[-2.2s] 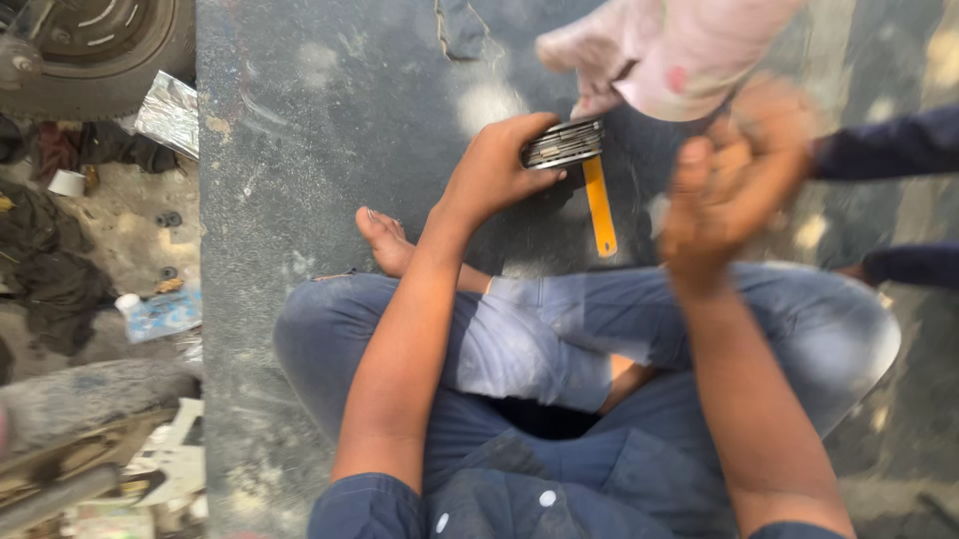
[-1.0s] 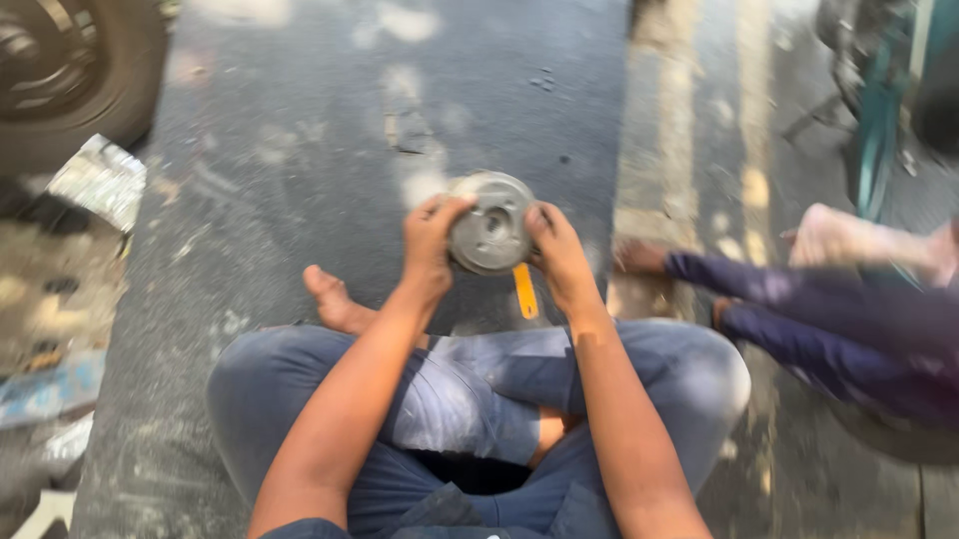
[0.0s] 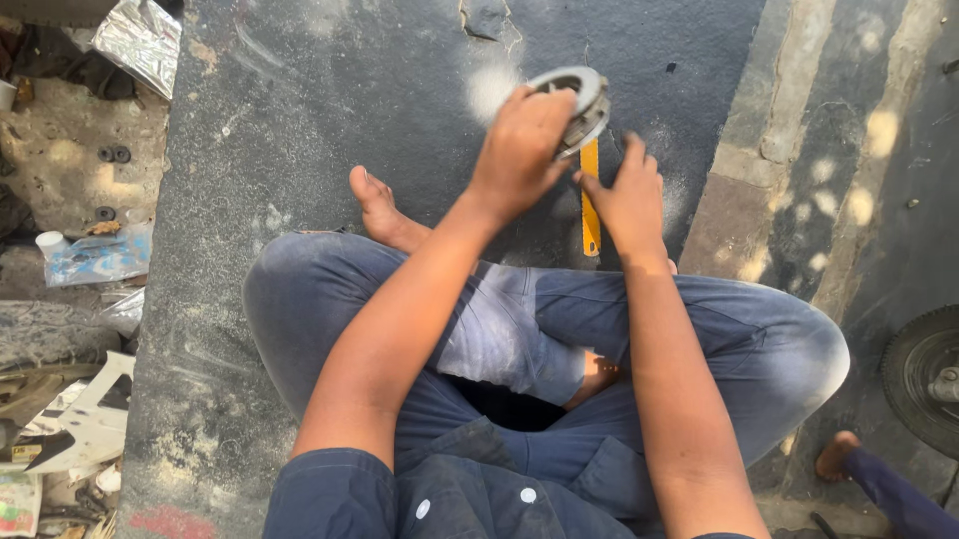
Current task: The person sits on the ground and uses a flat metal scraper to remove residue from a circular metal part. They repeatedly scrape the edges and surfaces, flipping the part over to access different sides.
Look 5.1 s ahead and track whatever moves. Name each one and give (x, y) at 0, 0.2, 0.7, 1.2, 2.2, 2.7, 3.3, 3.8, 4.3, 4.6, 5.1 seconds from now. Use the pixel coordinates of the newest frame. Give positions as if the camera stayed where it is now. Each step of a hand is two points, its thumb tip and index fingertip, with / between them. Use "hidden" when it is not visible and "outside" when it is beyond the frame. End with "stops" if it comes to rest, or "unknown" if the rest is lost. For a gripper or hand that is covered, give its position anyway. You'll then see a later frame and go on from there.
round metal clutch assembly: (571, 109) (541, 110) (537, 78) (539, 91) (508, 108) stops
yellow and blue scraper blade: (590, 187) (592, 186) (610, 173) (639, 101) (590, 89) (560, 140) (574, 111) (551, 121) (572, 112) (566, 115) (586, 96)
left hand: (573, 147)/(571, 93) (554, 145)/(565, 101) (548, 108)/(526, 63) (537, 121)/(524, 80) (525, 118)/(517, 80) (527, 118)/(519, 76) (536, 125)/(517, 88) (535, 124)/(524, 92) (539, 126)/(527, 101) (542, 127)/(529, 101) (545, 124)/(536, 98)
right hand: (580, 177)/(633, 132) (579, 200)/(614, 169) (607, 190)/(641, 159) (620, 121)/(642, 97) (575, 164)/(577, 155) (566, 160)/(579, 159) (572, 167)/(574, 147) (568, 176)/(574, 154) (577, 165)/(581, 146) (573, 151)/(572, 142) (575, 143)/(571, 137)

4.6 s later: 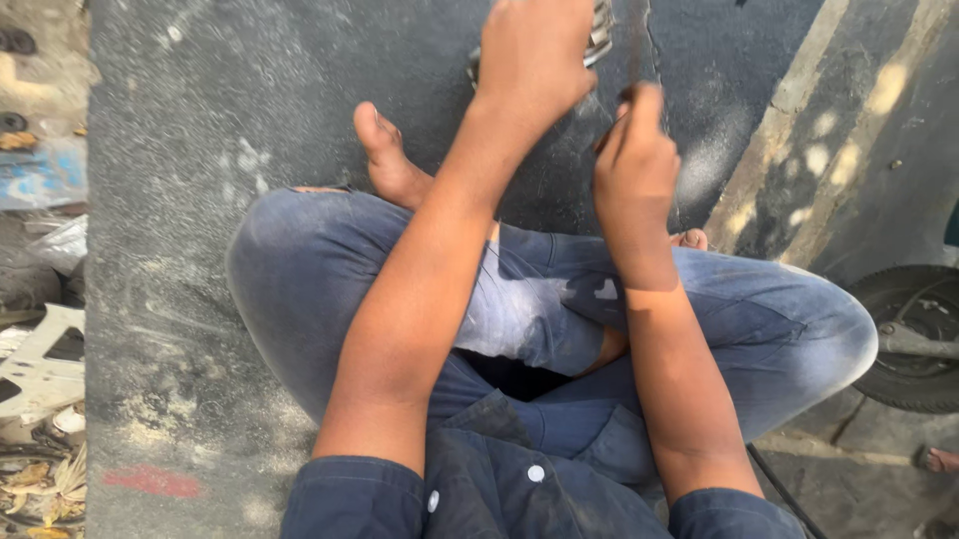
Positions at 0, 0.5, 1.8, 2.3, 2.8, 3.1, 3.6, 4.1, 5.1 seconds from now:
round metal clutch assembly: (551, 37) (551, 37) (551, 40) (586, 40) (605, 46) (598, 46) (593, 41) (592, 36) (587, 34)
yellow and blue scraper blade: (634, 60) (671, 41) (598, 74) (625, 66) (641, 79) (632, 70) (634, 49) (645, 52) (623, 77)
left hand: (582, 63)/(574, 27) (588, 60)/(586, 26) (582, 55)/(583, 34) (590, 75)/(593, 27) (599, 81)/(596, 37) (602, 74)/(615, 16) (597, 72)/(594, 26) (598, 69)/(589, 18) (589, 65)/(591, 10)
right hand: (625, 104)/(625, 92) (633, 96)/(628, 86) (592, 115)/(590, 99) (618, 110)/(619, 101) (627, 95)/(612, 110) (614, 120)/(605, 116) (632, 100)/(641, 80) (633, 102)/(637, 91) (613, 102)/(601, 101)

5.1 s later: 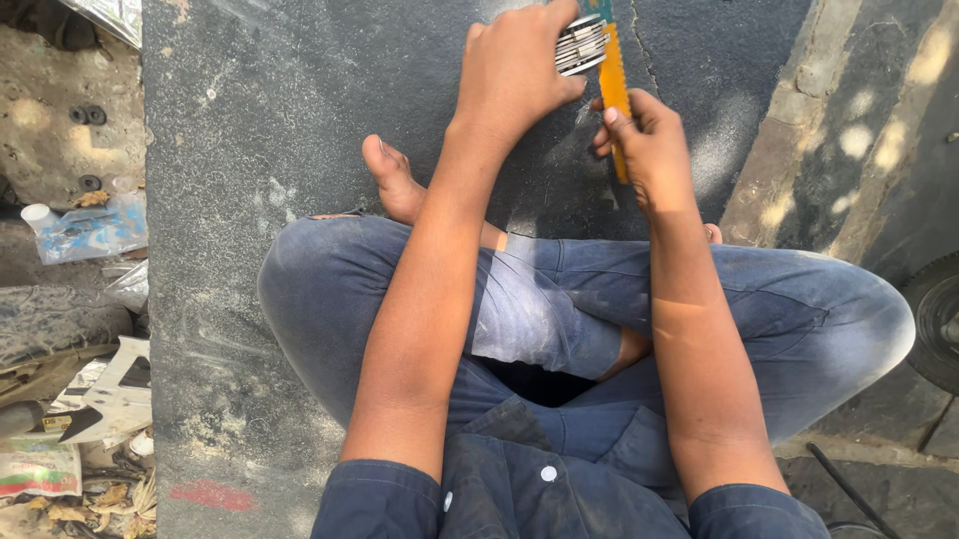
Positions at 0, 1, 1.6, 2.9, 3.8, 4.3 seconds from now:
round metal clutch assembly: (566, 48) (564, 52) (567, 51) (614, 56) (606, 65) (600, 67)
yellow and blue scraper blade: (613, 82) (661, 41) (644, 44) (672, 48) (602, 92) (608, 81)
left hand: (572, 76)/(567, 26) (578, 83)/(564, 25) (587, 76)/(561, 32) (572, 77)/(589, 4) (525, 75)/(567, 36) (532, 89)/(560, 37)
right hand: (605, 107)/(595, 108) (653, 92)/(642, 82) (625, 87)/(616, 98) (626, 77)/(686, 41) (620, 129)/(658, 84) (611, 133)/(670, 57)

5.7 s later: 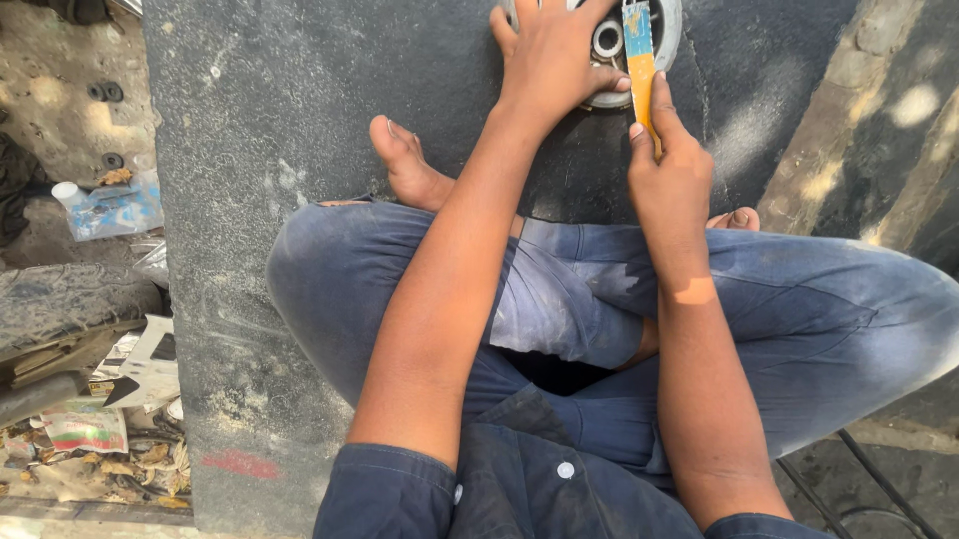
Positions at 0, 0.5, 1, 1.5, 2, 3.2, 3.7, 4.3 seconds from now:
yellow and blue scraper blade: (641, 75) (641, 72) (639, 69) (641, 58) (616, 88) (617, 93) (748, 58) (737, 47)
left hand: (618, 83)/outside (620, 87)/(619, 4) (618, 86)/(613, 1) (600, 92)/(586, 2) (572, 82)/(557, 20) (569, 19)/(545, 20) (515, 9)/(520, 6) (536, 25)/(536, 21)
right hand: (636, 124)/(662, 64) (643, 123)/(663, 63) (644, 119)/(659, 58) (652, 115)/(667, 57) (625, 139)/(638, 80) (620, 144)/(633, 88) (690, 110)/(748, 66) (676, 75)/(678, 58)

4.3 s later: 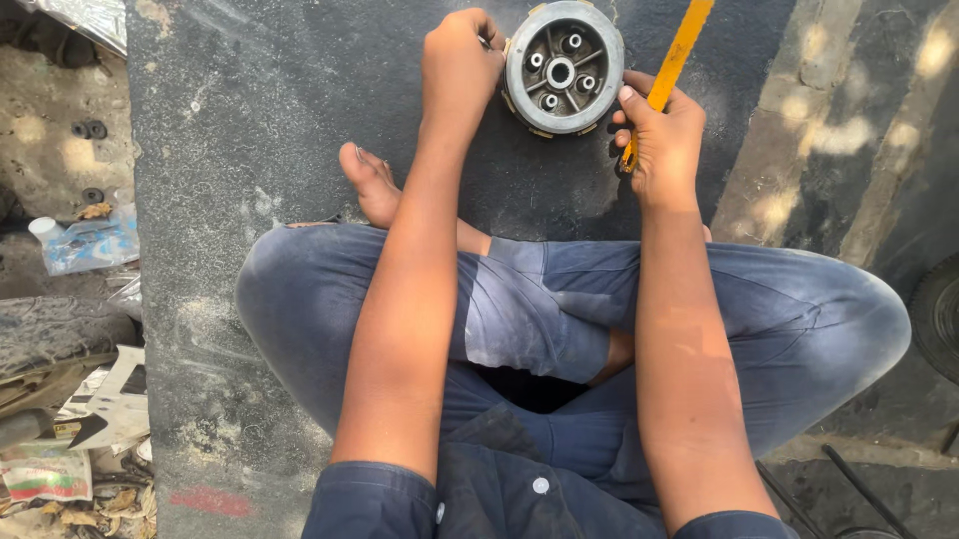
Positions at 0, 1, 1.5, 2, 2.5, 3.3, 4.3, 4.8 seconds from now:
yellow and blue scraper blade: (676, 60) (649, 63) (675, 70) (668, 59) (675, 61) (670, 55) (660, 68) (654, 67)
left hand: (494, 46)/(494, 43) (571, 21)/(535, 0) (521, 7)/(501, 17) (502, 7)/(487, 23) (503, 4)/(490, 20) (502, 85)/(499, 80) (495, 62)/(500, 46) (500, 46)/(495, 38)
right hand: (623, 86)/(625, 73) (618, 126)/(605, 119) (644, 115)/(632, 95) (640, 118)/(624, 100) (643, 108)/(628, 105) (624, 89)/(631, 72) (623, 83)/(626, 65) (611, 91)/(617, 80)

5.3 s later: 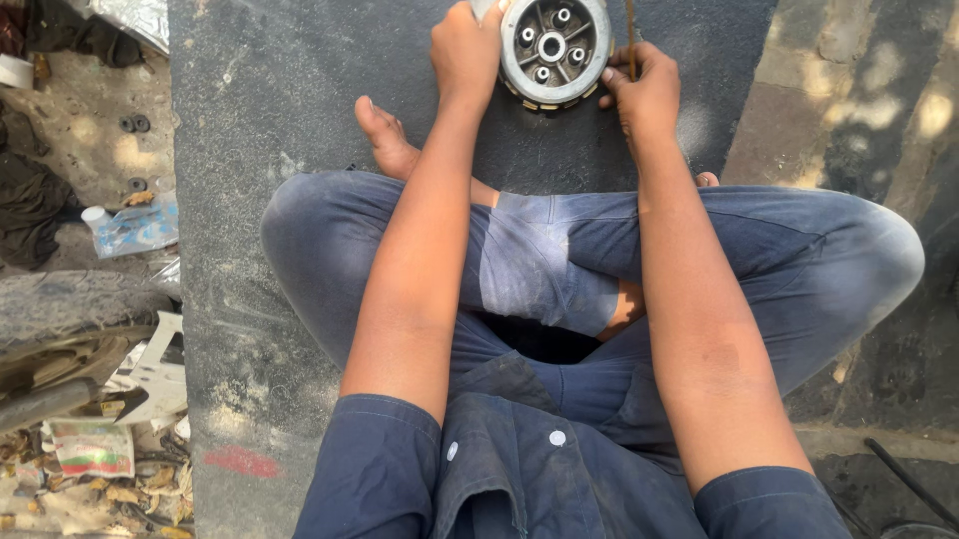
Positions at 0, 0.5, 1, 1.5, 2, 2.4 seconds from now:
yellow and blue scraper blade: (631, 33) (637, 31) (616, 29) (629, 35) (620, 41) (613, 45)
left hand: (500, 4)/(477, 22) (488, 9)/(479, 18) (500, 75)/(504, 21) (502, 90)/(506, 13) (504, 100)/(498, 21) (497, 42)/(485, 19)
right hand: (604, 71)/(608, 64) (603, 71)/(608, 60) (582, 63)/(606, 40) (581, 73)/(614, 40) (589, 55)/(634, 42) (590, 57)/(622, 38)

